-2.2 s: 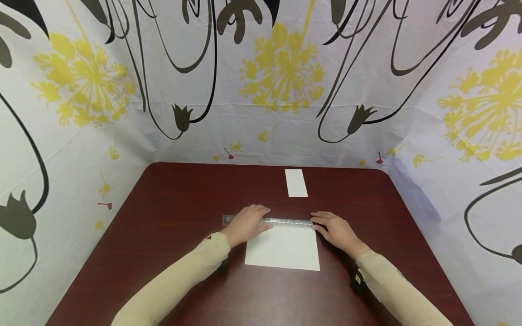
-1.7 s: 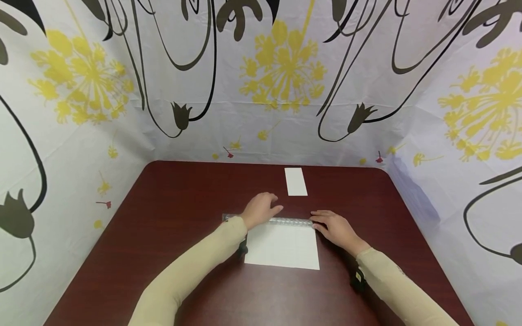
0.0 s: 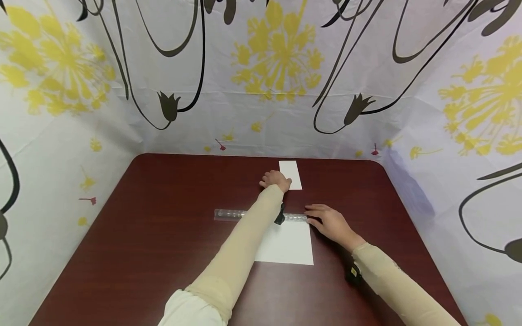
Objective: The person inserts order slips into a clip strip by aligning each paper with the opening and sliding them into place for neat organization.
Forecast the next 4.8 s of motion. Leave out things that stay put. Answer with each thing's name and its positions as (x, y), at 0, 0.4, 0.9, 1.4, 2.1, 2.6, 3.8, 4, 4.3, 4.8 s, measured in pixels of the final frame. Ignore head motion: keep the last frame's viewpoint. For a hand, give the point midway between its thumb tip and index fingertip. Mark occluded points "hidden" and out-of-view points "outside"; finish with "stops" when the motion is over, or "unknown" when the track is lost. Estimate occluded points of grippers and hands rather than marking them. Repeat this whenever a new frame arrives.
narrow white paper slip: (290, 175) (290, 175) (290, 175) (286, 176) (286, 175) (286, 176) (284, 171) (285, 169) (282, 165) (271, 166)
left hand: (287, 178) (288, 176) (286, 176) (281, 179) (280, 179) (280, 179) (277, 176) (278, 173) (276, 169) (267, 171)

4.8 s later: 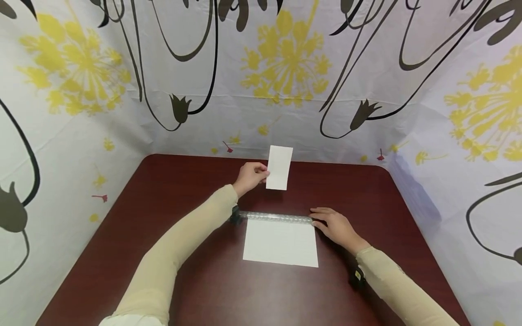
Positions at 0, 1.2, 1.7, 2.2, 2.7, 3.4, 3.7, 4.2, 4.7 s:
narrow white paper slip: (279, 168) (250, 178) (242, 181) (228, 188) (218, 200) (211, 209) (208, 215) (206, 228) (205, 232)
left hand: (274, 173) (245, 184) (237, 186) (222, 193) (213, 204) (205, 212) (201, 218) (198, 233) (198, 238)

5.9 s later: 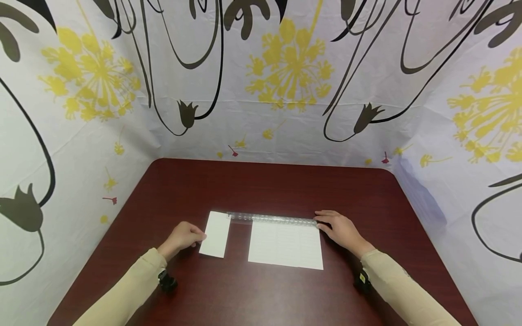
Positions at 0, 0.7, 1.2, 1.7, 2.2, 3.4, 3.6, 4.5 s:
narrow white paper slip: (215, 235) (220, 234) (223, 235) (226, 235) (227, 236) stops
left hand: (209, 239) (214, 239) (217, 238) (220, 238) (221, 239) (236, 242) (236, 243) (238, 245)

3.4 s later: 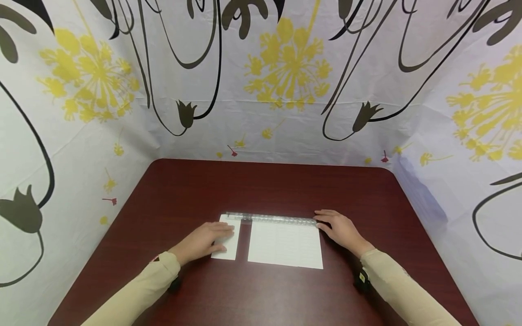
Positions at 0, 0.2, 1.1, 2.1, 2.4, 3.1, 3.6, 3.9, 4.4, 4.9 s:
narrow white paper slip: (226, 236) (226, 237) (229, 237) (234, 237) stops
left hand: (235, 241) (235, 243) (238, 245) (243, 245) stops

